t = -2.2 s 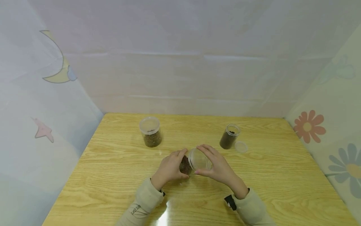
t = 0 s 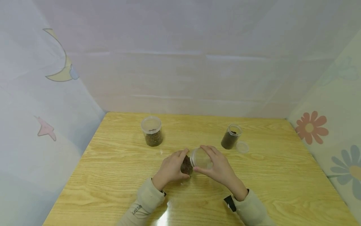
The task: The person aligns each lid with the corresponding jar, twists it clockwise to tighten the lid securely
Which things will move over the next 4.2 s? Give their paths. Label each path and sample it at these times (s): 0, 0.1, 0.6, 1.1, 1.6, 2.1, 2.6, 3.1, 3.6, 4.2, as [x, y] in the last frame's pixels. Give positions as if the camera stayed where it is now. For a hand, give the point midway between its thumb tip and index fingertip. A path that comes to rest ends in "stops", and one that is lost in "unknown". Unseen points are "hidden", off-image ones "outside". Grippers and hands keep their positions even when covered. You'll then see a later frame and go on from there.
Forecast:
right hand: [201, 158] [201, 158] [201, 157] [202, 155] [202, 155] [203, 160] stops

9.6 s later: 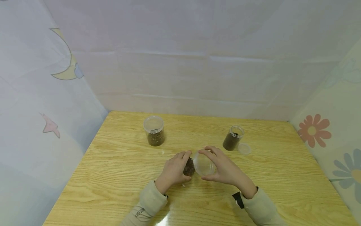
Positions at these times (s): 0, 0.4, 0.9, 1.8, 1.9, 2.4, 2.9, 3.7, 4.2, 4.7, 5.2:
right hand: [204, 166] [203, 164] [203, 161] [203, 159] [204, 158] [203, 158] [203, 158] [203, 169] [203, 169] [206, 163] [202, 165]

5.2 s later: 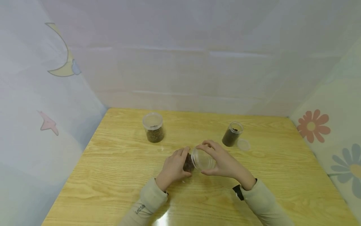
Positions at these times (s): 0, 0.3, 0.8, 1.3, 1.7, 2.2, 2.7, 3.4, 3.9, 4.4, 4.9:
right hand: [202, 161] [201, 161] [201, 160] [200, 160] [200, 157] [201, 154] [202, 155] [203, 164] [204, 166] [203, 163] [201, 161]

